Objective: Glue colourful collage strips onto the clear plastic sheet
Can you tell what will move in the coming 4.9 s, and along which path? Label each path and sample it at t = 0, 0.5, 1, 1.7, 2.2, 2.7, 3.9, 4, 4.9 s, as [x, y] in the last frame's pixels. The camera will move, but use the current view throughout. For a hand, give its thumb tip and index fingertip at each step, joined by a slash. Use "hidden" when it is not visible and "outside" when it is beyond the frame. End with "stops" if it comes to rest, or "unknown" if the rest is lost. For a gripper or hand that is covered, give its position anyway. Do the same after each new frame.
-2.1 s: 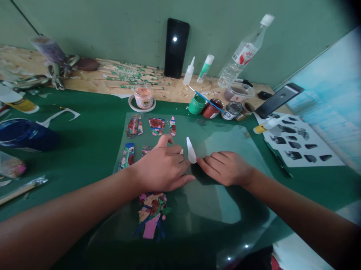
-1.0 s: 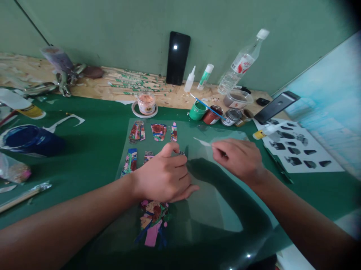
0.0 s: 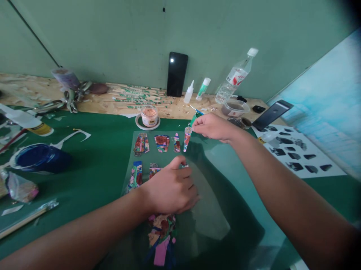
right hand: [194, 131]/[197, 134] [191, 135]/[194, 138] [194, 131]/[193, 134] [184, 149]/[183, 138] [188, 143]/[184, 139] [186, 149]/[185, 135] [192, 155]/[182, 151] [192, 154]/[182, 150] [193, 149]/[183, 144]

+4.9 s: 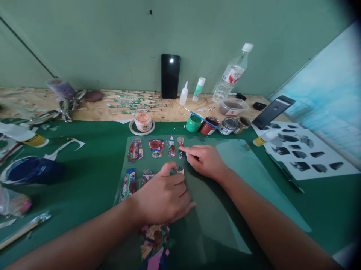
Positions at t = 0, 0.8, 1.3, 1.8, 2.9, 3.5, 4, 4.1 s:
right hand: [188, 153]/[178, 148] [188, 149]/[180, 143] [189, 145]/[181, 139] [191, 146]/[183, 133] [188, 149]/[178, 137] [186, 151]/[177, 142] [187, 155]/[177, 149] [187, 158]/[177, 151]

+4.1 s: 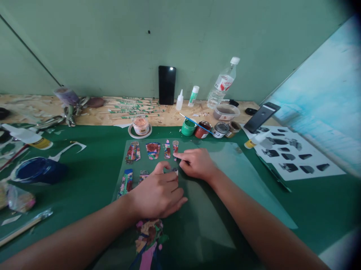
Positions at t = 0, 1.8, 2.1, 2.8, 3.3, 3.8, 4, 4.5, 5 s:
narrow tapered collage strip: [175, 149] [175, 149] [172, 150] [170, 153] [162, 158] [163, 146] [168, 144] [183, 181] [184, 199]
clear plastic sheet with collage pieces: [193, 208] [193, 208] [202, 212] [199, 227] [188, 233] [184, 215] [183, 218] [189, 238] [190, 247]
left hand: [186, 196]/[176, 197] outside outside outside outside/[102, 239] outside/[95, 219] outside/[78, 264] unknown

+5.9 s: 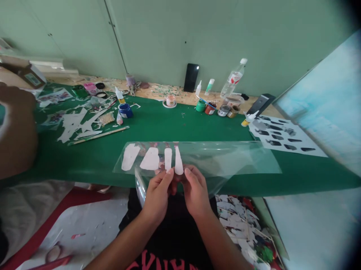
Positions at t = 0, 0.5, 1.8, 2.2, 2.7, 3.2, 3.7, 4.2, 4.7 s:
right hand: [185, 169]/[182, 175] [186, 167]/[177, 172] [186, 167]/[177, 173] [185, 167]/[177, 172] [186, 166]/[177, 164] [186, 166]/[178, 164] [186, 165]/[176, 162] [186, 164]/[177, 159] [187, 164]/[177, 158]

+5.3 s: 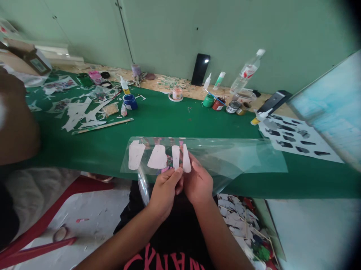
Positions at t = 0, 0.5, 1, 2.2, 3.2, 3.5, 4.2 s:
right hand: [193, 162]/[183, 148] [195, 164]/[185, 146] [196, 165]/[185, 150] [196, 169]/[185, 157] [196, 172]/[186, 161] [191, 171]/[184, 164] [187, 173]/[186, 164]

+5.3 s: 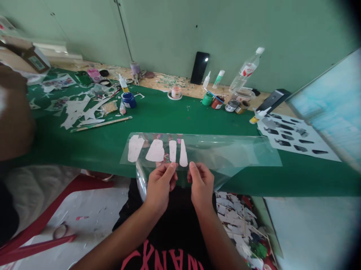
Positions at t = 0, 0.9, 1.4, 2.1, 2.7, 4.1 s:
narrow tapered collage strip: [183, 154] [184, 154] [183, 158] [182, 160] stops
clear plastic sheet with collage pieces: [197, 156] [197, 157] [196, 161] [195, 162] [194, 165] [197, 165]
left hand: [176, 161]/[177, 170] [174, 160]/[171, 173] [173, 157]/[174, 169] [173, 155]/[172, 160] [170, 155]/[166, 151] [156, 158]/[155, 156]
right hand: [191, 163]/[190, 175] [192, 164]/[191, 174] [191, 168]/[191, 181] [189, 170]/[189, 183] [184, 176]/[186, 185] [185, 174]/[187, 184]

